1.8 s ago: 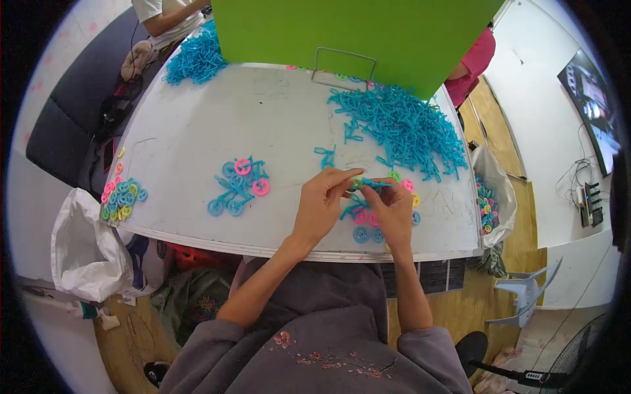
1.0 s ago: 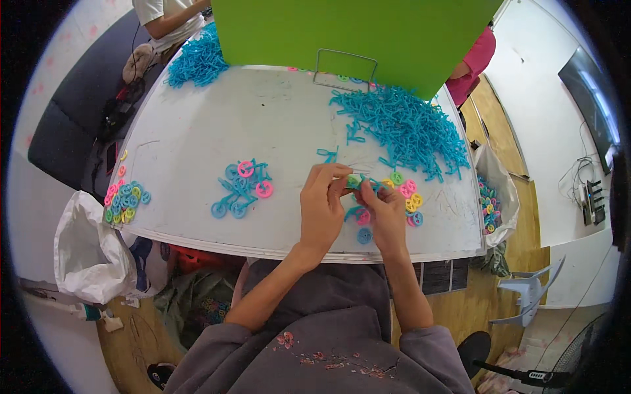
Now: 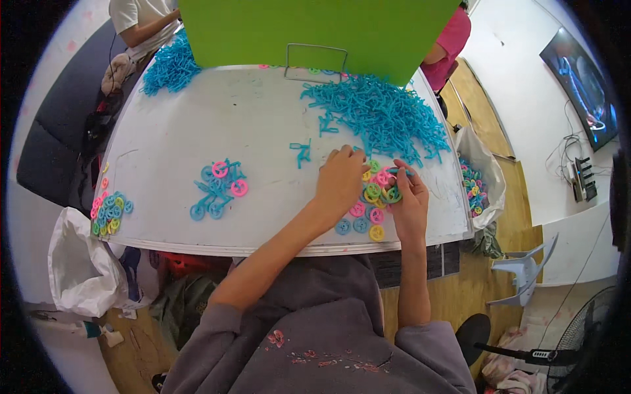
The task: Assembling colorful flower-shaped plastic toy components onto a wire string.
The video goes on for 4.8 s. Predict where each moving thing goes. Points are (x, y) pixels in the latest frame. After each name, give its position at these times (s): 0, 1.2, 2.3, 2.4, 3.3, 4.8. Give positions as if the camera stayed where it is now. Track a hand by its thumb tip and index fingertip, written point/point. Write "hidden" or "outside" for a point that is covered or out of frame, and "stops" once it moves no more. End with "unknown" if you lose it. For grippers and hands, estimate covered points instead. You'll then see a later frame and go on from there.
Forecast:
teal toy bicycle frame: (400, 172) (361, 177) (346, 183) (345, 183) (347, 185) (329, 196)
green toy wheel: (392, 194) hidden (342, 204) (341, 204) hidden (325, 213)
green toy wheel: (373, 165) (340, 172) (335, 173) (336, 172) (333, 174) (319, 177)
left hand: (362, 169)/(361, 157) (340, 174)/(338, 171) (326, 171)/(331, 163) (327, 171)/(332, 163) (325, 173)/(327, 169) (311, 175)/(312, 169)
right hand: (402, 170)/(394, 161) (354, 180)/(356, 175) (344, 178)/(344, 174) (346, 179)/(346, 174) (344, 181)/(346, 180) (325, 187)/(330, 187)

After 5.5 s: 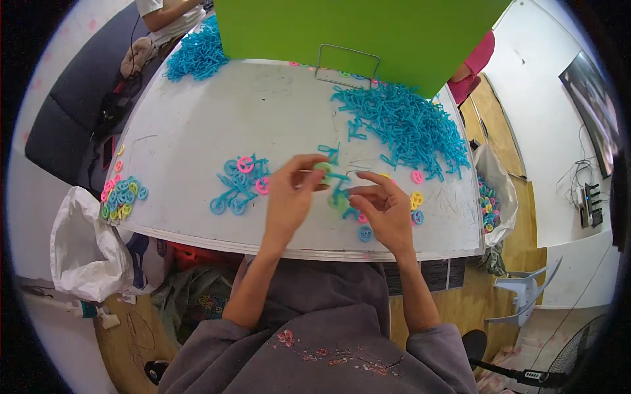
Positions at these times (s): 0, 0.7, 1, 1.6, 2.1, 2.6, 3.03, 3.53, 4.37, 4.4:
teal toy bicycle frame: (339, 183) (268, 156) stops
green toy wheel: (338, 202) (270, 171) stops
green toy wheel: (322, 171) (256, 152) stops
teal toy bicycle frame: (330, 153) (350, 151) (428, 181) (408, 185) (388, 188) (387, 188) (376, 186) (368, 190) (426, 174) (431, 174)
pink toy wheel: hidden (392, 187) (392, 187) (383, 176) (371, 182) (371, 182) (364, 184) (360, 184) (420, 190) (425, 188)
left hand: (322, 170)/(328, 161) (342, 159)/(341, 152) (397, 182)/(399, 173) (383, 170)/(381, 169) (372, 179)/(371, 176) (368, 181)/(366, 181) (362, 179)/(365, 175) (352, 179)/(358, 173) (390, 173)/(392, 168) (392, 173)/(392, 167)
right hand: (353, 198)/(358, 179) (396, 177)/(393, 170) (431, 170)/(428, 163) (401, 189)/(404, 175) (378, 194)/(384, 176) (377, 193)/(382, 174) (376, 189)/(377, 178) (366, 188)/(366, 185) (420, 184)/(418, 174) (429, 181)/(427, 173)

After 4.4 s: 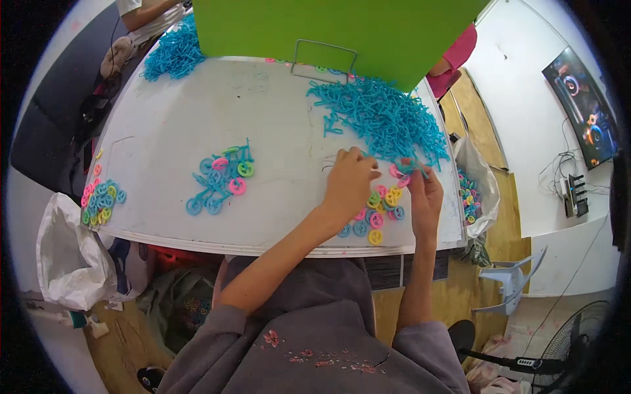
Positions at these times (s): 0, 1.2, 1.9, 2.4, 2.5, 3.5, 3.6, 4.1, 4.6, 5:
teal toy bicycle frame: (410, 167) (366, 174) (362, 174) (364, 167) (365, 167) (357, 172) (358, 173) (255, 164) stops
pink toy wheel: (403, 182) hidden hidden hidden hidden hidden hidden (270, 177) stops
pink toy wheel: hidden (350, 165) (344, 169) (349, 166) (349, 166) (340, 171) (339, 171) (289, 171) (241, 172) (241, 172)
teal toy bicycle frame: hidden (368, 154) (368, 154) (368, 154) (368, 154) (368, 154) (368, 154) (366, 155) (368, 146) (355, 168)
left hand: (370, 168)/(370, 161) (349, 158)/(346, 158) (342, 163)/(340, 164) (338, 160)/(345, 155) (339, 160)/(347, 158) (333, 164)/(339, 164) (337, 167)/(342, 163) (254, 164)/(250, 149) (331, 187)/(332, 168) (335, 171)/(343, 158)
right hand: (408, 174)/(405, 167) (372, 178)/(370, 170) (361, 179)/(359, 173) (360, 172)/(359, 167) (360, 171)/(358, 167) (355, 179)/(355, 175) (357, 177)/(357, 174) (373, 167)/(372, 153) (383, 149)/(379, 145) (360, 168)/(356, 153)

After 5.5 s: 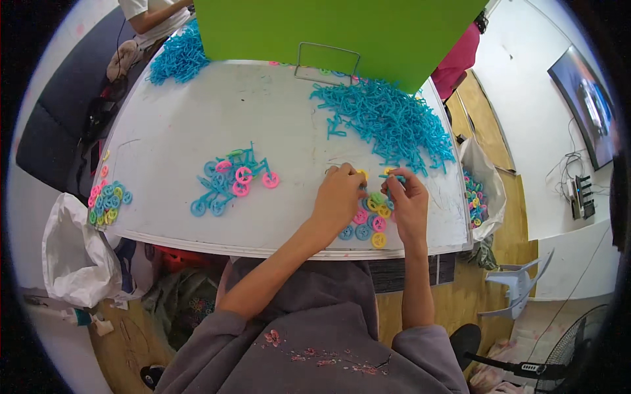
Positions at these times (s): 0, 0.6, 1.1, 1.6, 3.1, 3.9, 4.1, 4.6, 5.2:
teal toy bicycle frame: (393, 178) (368, 187) (366, 186) (361, 189) (355, 181) (355, 180) (389, 176) (377, 178) (362, 184)
blue toy wheel: (353, 186) (350, 181) (348, 185) (344, 185) (342, 183) (345, 174) (375, 174) hidden hidden
blue toy wheel: hidden hidden hidden hidden hidden hidden (355, 190) (344, 166) (342, 177)
left hand: (357, 190)/(363, 182) (346, 172)/(346, 171) (343, 175)/(343, 176) (339, 174)/(342, 178) (338, 170)/(337, 176) (341, 161)/(345, 161) (367, 166)/(367, 166) (342, 165)/(338, 164) (337, 175)/(336, 173)
right hand: (389, 179)/(387, 172) (362, 193)/(365, 180) (362, 193)/(361, 181) (353, 196)/(355, 180) (353, 182)/(362, 177) (363, 197)/(360, 175) (379, 187)/(375, 171) (377, 185)/(379, 176) (367, 190)/(364, 179)

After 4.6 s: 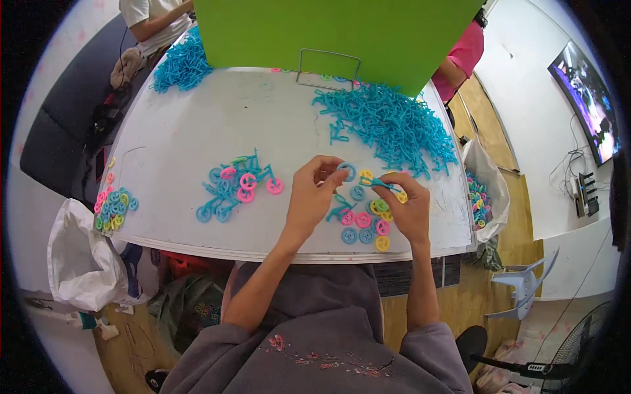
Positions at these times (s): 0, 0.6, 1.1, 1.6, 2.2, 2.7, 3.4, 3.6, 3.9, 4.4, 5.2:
teal toy bicycle frame: (380, 183) (365, 189) (367, 184) (371, 182) (259, 169) (265, 172) stops
blue toy wheel: (346, 171) (344, 183) (350, 184) (348, 180) (292, 174) (249, 170) stops
teal toy bicycle frame: (340, 208) (340, 208) (340, 208) (340, 208) (340, 208) (338, 198) (394, 195) (377, 195) (372, 197) stops
left hand: (344, 170)/(340, 170) (340, 181)/(338, 179) (339, 177)/(349, 172) (337, 175)/(345, 168) (255, 173)/(254, 161) (332, 206)/(330, 194) (359, 187)/(353, 177) (355, 188)/(349, 187) (354, 187)/(350, 188) (352, 189)/(348, 188) (345, 182)/(358, 175)
right hand: (379, 190)/(381, 181) (369, 195)/(367, 184) (362, 188)/(360, 183) (365, 182)/(367, 178) (408, 173)/(408, 166) (363, 194)/(361, 184) (389, 199)/(390, 190) (380, 200)/(381, 190) (372, 199)/(373, 189) (365, 201)/(366, 193) (362, 186)/(351, 187)

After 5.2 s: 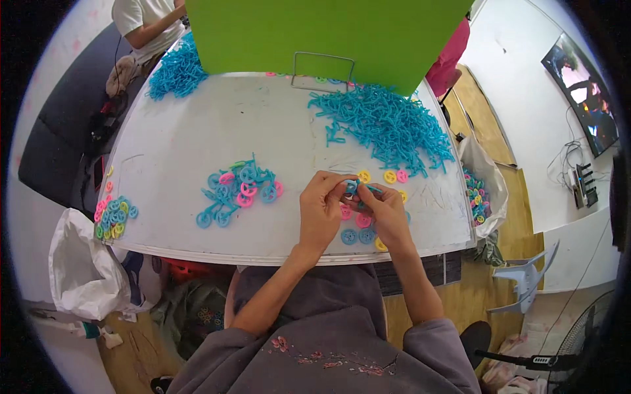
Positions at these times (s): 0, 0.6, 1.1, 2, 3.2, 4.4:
teal toy bicycle frame: (370, 192) (367, 179) (418, 180) (377, 184) (376, 185) (364, 185)
blue toy wheel: (351, 187) (356, 183) (408, 205) hidden (367, 204) (355, 200)
left hand: (343, 183)/(355, 176) (348, 189)/(356, 171) (369, 211)/(367, 199) (352, 178)/(356, 171) (353, 183)/(355, 178) (341, 174)/(350, 166)
right hand: (360, 186)/(350, 188) (369, 183)/(372, 168) (414, 175)/(409, 168) (366, 186)/(367, 179) stops

